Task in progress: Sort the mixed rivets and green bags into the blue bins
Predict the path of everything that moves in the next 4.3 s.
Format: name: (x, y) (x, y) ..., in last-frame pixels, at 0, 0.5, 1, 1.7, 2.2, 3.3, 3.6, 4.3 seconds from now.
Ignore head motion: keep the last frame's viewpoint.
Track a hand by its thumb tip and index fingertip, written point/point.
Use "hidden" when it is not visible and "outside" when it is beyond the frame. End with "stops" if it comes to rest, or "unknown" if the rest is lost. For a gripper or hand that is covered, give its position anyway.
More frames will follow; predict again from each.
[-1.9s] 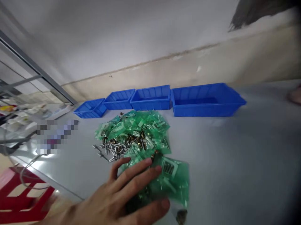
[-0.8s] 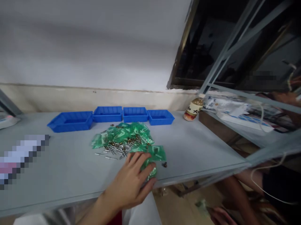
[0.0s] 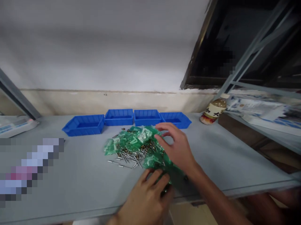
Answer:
small green parts bag: (174, 163) (173, 162) (158, 150) (162, 157) stops
bunch of green parts bags: (159, 172) (150, 182) (138, 169) (138, 163) (139, 162) (137, 165) stops
left hand: (169, 196)/(171, 188) (155, 209)/(160, 201) (132, 185)/(138, 187) (134, 170)/(141, 165) (130, 179)/(137, 175) (200, 193)/(204, 186) (197, 192)/(198, 196) (153, 145)/(157, 146)
right hand: (157, 136)/(155, 131) (188, 178)/(182, 175) (166, 159)/(162, 161) (174, 178)/(163, 178) (161, 167)/(153, 168) (182, 131)/(182, 130) (179, 133)/(179, 132) (170, 137)/(169, 136)

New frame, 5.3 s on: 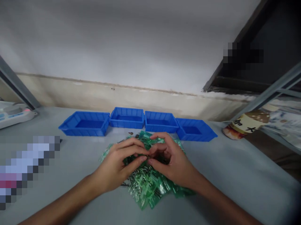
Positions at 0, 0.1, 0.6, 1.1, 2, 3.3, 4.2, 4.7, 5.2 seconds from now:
small dark rivet: (149, 157) (149, 155) (145, 156) (97, 116) hidden hidden hidden hidden hidden
small green parts bag: hidden hidden hidden hidden (150, 142) (142, 148) (123, 115) stops
left hand: (144, 156)/(151, 154) (144, 156)/(152, 154) (142, 156)/(144, 159) (96, 118)/(97, 117) (135, 150)/(139, 138) (135, 151)/(128, 152) (115, 118)/(113, 114) (114, 129)/(114, 117) (114, 131)/(114, 121)
right hand: (150, 160)/(150, 140) (152, 159)/(153, 141) (148, 158)/(148, 159) (158, 144)/(159, 145) (160, 140)/(158, 138) (151, 150)/(150, 144) (163, 140)/(160, 139) (157, 149)/(153, 139) (157, 147)/(153, 139)

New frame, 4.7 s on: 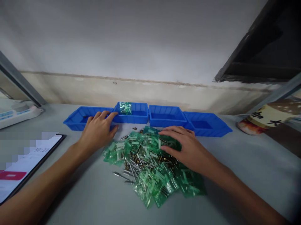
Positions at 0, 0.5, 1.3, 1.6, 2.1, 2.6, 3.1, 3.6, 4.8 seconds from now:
small green parts bag: hidden hidden (154, 148) (153, 140) (152, 141) (152, 126) (137, 116) stops
small green parts bag: hidden hidden hidden hidden hidden hidden (125, 149) (128, 146) (155, 144)
left hand: (117, 124)/(117, 112) (117, 126)/(117, 116) (153, 152)/(150, 154) (148, 141)/(144, 145) (139, 137)/(149, 138) (131, 134)/(134, 132) (131, 162)/(130, 143) (132, 157)/(134, 143) (144, 139)/(151, 139)
right hand: (162, 145)/(158, 135) (163, 143)/(159, 134) (160, 148)/(160, 130) (163, 140)/(162, 137) (166, 141)/(160, 139) (166, 129)/(160, 121) (164, 134)/(161, 134) (160, 143)/(156, 143) (166, 140)/(160, 143)

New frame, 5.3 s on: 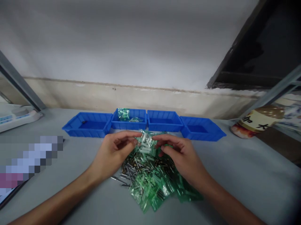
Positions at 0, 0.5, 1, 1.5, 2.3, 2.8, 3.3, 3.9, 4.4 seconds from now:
small green parts bag: (147, 144) (151, 141) (133, 119) (133, 119) (133, 119) (133, 119) (133, 119) hidden hidden
small green parts bag: hidden hidden (129, 149) (130, 148) (146, 145) (150, 144) (146, 141) (142, 116) (132, 117)
left hand: (137, 140)/(143, 135) (130, 135)/(133, 134) (132, 156)/(137, 142) (131, 155)/(140, 138) (139, 155)/(154, 140) (140, 144)/(143, 146) (134, 140)/(140, 145) (124, 156)/(126, 150) (114, 175)/(123, 151)
right hand: (162, 148)/(151, 139) (162, 141)/(156, 136) (160, 138)/(157, 138) (159, 142)/(156, 144) (154, 145)/(152, 135) (159, 144)/(158, 142) (161, 144)/(154, 140) (153, 126)/(150, 120) (160, 135)/(157, 137)

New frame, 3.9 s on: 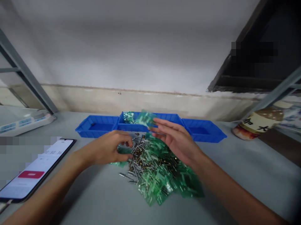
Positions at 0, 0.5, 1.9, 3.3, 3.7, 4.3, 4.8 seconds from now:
small green parts bag: (146, 119) (137, 119) hidden hidden hidden hidden hidden
small green parts bag: (123, 152) (121, 155) (152, 144) (138, 121) stops
small green parts bag: hidden hidden hidden hidden (119, 153) (125, 148) (129, 142)
left hand: (131, 155)/(132, 150) (122, 172)/(129, 151) (146, 144)/(146, 144) (137, 147)/(137, 149) (119, 162)/(131, 146) (127, 156)/(132, 146) (133, 133)/(132, 131)
right hand: (157, 128)/(154, 122) (163, 136)/(160, 138) (160, 144)/(158, 144) (164, 132)/(160, 135) (164, 143)/(162, 148) (160, 148)/(158, 153) (161, 150)/(157, 152)

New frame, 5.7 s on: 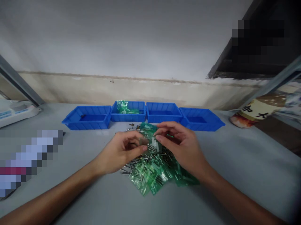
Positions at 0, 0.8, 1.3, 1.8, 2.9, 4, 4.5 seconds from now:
small green parts bag: (150, 144) (149, 141) (134, 110) stops
small green parts bag: hidden hidden hidden (148, 139) (154, 134) (152, 136) (153, 138)
left hand: (148, 148)/(147, 147) (136, 137)/(143, 144) (129, 136)/(136, 136) (136, 142)/(144, 137) (147, 142)/(148, 149) (144, 137)/(140, 139) (142, 135)/(145, 137)
right hand: (157, 136)/(157, 127) (157, 135)/(152, 137) (146, 121)/(141, 111) (157, 142)/(152, 130) (165, 136)/(162, 135) (163, 138)/(161, 125) (166, 135)/(159, 133)

